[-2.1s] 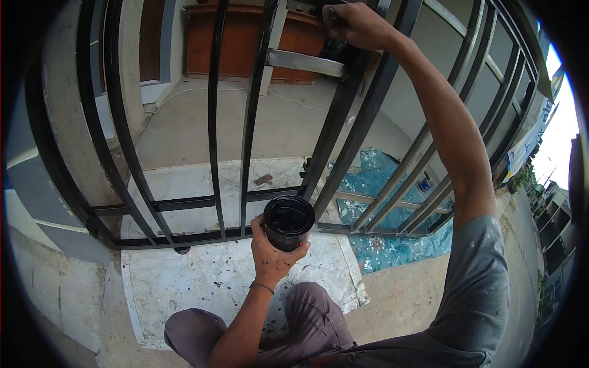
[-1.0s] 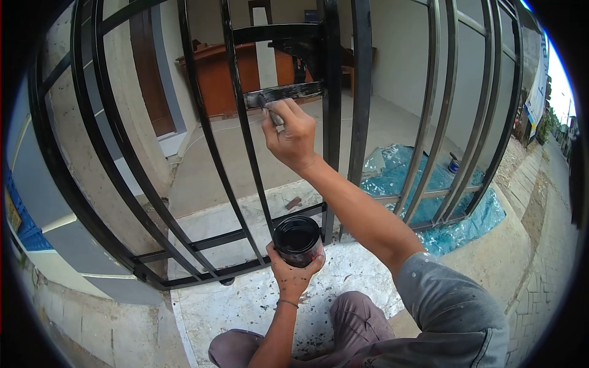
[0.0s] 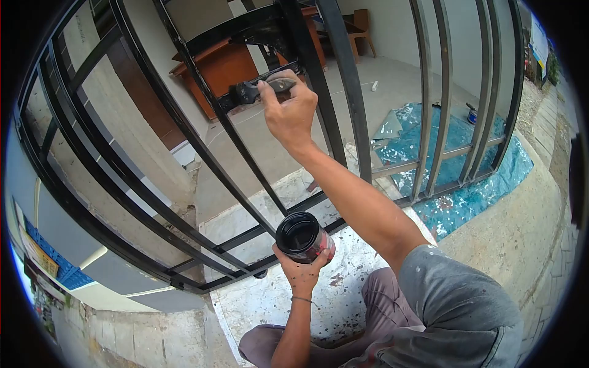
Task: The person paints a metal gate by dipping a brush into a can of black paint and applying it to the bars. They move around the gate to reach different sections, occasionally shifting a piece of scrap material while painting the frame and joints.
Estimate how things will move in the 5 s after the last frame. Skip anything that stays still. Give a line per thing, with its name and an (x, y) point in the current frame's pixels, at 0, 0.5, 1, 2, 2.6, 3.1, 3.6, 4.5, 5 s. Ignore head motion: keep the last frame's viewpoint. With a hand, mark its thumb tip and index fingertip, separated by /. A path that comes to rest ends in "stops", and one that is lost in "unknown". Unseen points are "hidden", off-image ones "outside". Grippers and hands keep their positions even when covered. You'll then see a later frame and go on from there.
flat paintbrush with dark handle: (260, 89) (304, 77) (305, 79) (282, 72) (291, 56) (201, 59) (233, 140) (207, 114) (259, 195)
right hand: (261, 84)/(266, 88) (300, 96)/(299, 85) (296, 106)/(292, 91) (276, 92)/(278, 80) (278, 60)/(283, 59) (209, 56)/(206, 54) (243, 141)/(236, 134) (213, 112)/(209, 107) (245, 172)/(260, 158)

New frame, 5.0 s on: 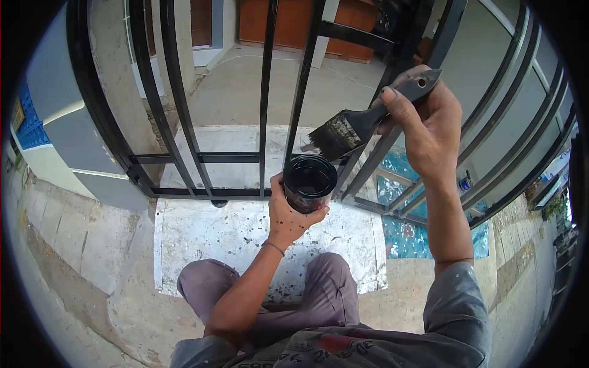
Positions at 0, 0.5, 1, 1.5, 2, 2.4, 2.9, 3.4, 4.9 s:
open can of black paint with red label: (309, 183) (313, 185) (312, 188) (309, 187) (306, 188) (300, 185) (298, 183) (300, 184) (286, 172)
flat paintbrush with dark handle: (370, 118) (339, 149) (334, 158) (353, 165) (353, 180) (334, 178) (398, 31) hidden hidden
left hand: (328, 208)/(293, 175) (329, 208)/(295, 173) (330, 209)/(298, 176) (328, 209)/(294, 176) (320, 204)/(289, 170) (321, 203)/(285, 177) (320, 205)/(283, 178) (322, 206)/(283, 175) (309, 194)/(273, 168)
right hand: (382, 92)/(390, 91) (332, 149)/(341, 139) (330, 156)/(338, 150) (367, 151)/(366, 155) (375, 174)/(372, 175) (356, 179)/(353, 179) (426, 64)/(423, 63) unknown

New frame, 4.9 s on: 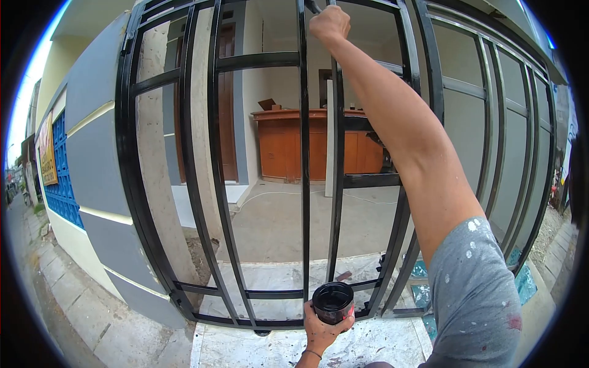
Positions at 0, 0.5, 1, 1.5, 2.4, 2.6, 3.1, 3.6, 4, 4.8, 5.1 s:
open can of black paint with red label: (332, 304) (334, 303) (333, 304) (332, 303) (339, 307) (344, 305) (346, 312) (369, 346) (389, 351) (376, 350) (372, 330)
flat paintbrush with dark handle: (316, 8) (325, 8) (317, 6) (314, 6) (325, 5) (352, 41) (416, 190) (433, 339) (428, 347) (423, 346) (434, 310)
left hand: (354, 317)/(320, 301) (355, 316)/(321, 301) (355, 317)/(320, 301) (353, 316)/(319, 300) (359, 320)/(326, 303) (365, 319)/(331, 302) (367, 326)/(335, 306) (381, 360)/(355, 336) (399, 367)/(378, 339) (393, 335)/(372, 301) (386, 340)/(364, 306)
right hand: (317, 20)/(321, 17) (320, 20)/(323, 19) (316, 17)/(321, 16) (313, 19)/(321, 15) (340, 9)/(340, 10) (337, 17)/(339, 19) (440, 208)/(435, 207) (453, 329)/(449, 331) (443, 340)/(437, 346) (438, 341)/(435, 342) (449, 307)/(446, 308)

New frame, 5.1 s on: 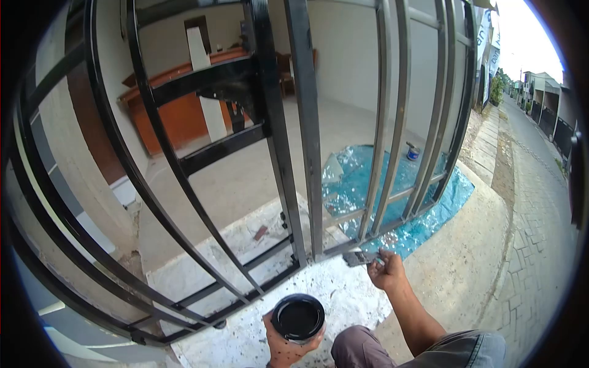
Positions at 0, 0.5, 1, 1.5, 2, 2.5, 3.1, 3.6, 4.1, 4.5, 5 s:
open can of black paint with red label: (298, 319) (318, 280) (529, 138) (486, 49) (468, 43) (470, 27) (487, 64) (506, 76) (497, 84) (491, 80) (488, 81)
flat paintbrush with dark handle: (364, 258) (467, 222) hidden hidden hidden hidden hidden (556, 109) (536, 114) (506, 104) (478, 111)
long gray scrap board: (482, 4) (482, 4) (482, 4) (482, 4) outside hidden hidden (536, 80) (523, 91) (487, 83) (452, 88)
left hand: (318, 324)/(277, 296) (376, 307)/(277, 246) (487, 58)/(472, 111) (517, 60)/(465, 46) (495, 56)/(447, 36) (499, 41)/(452, 21) (504, 73)/(475, 59) (517, 83)/(498, 73) (504, 88)/(491, 81) (498, 85)/(488, 78) (493, 85)/(485, 78)
right hand: (381, 250)/(377, 252) (480, 198)/(473, 205) unknown

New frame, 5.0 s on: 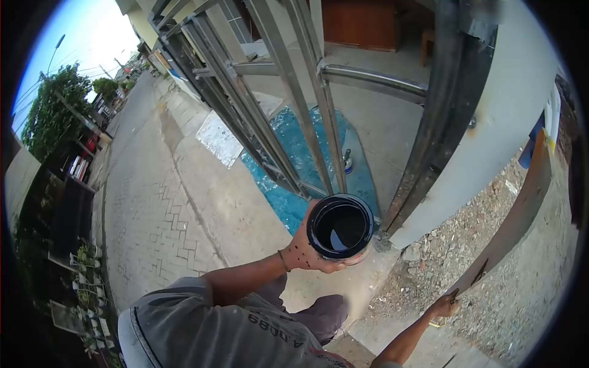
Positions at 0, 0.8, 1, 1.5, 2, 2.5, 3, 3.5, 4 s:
open can of black paint with red label: (341, 227) (285, 231) (230, 223) (150, 207) (149, 178) (152, 124) (162, 95) (170, 78) (175, 72)
flat paintbrush with dark handle: (445, 305) (378, 281) (356, 271) (294, 239) (263, 196) (194, 123) (187, 105) (168, 60) (167, 61)
long gray scrap board: (511, 225) (480, 234) (477, 239) (444, 258) (444, 258) (444, 258) (444, 258) (444, 258) hidden
left hand: (341, 267)/(334, 203) (298, 269)/(273, 207) (240, 258)/(220, 201) (154, 223)/(148, 200) (152, 183)/(149, 178) (153, 126)/(150, 125) (160, 100)/(163, 93) (168, 82)/(170, 75) (170, 76)/(177, 69)
right hand: (457, 290)/(458, 297) (432, 293)/(440, 297) (402, 295)/(412, 295) (288, 235)/(296, 234) (256, 194)/(263, 197) (193, 125)/(194, 123) (188, 104)/(189, 103) (165, 59)/(168, 57) (167, 60)/(168, 58)

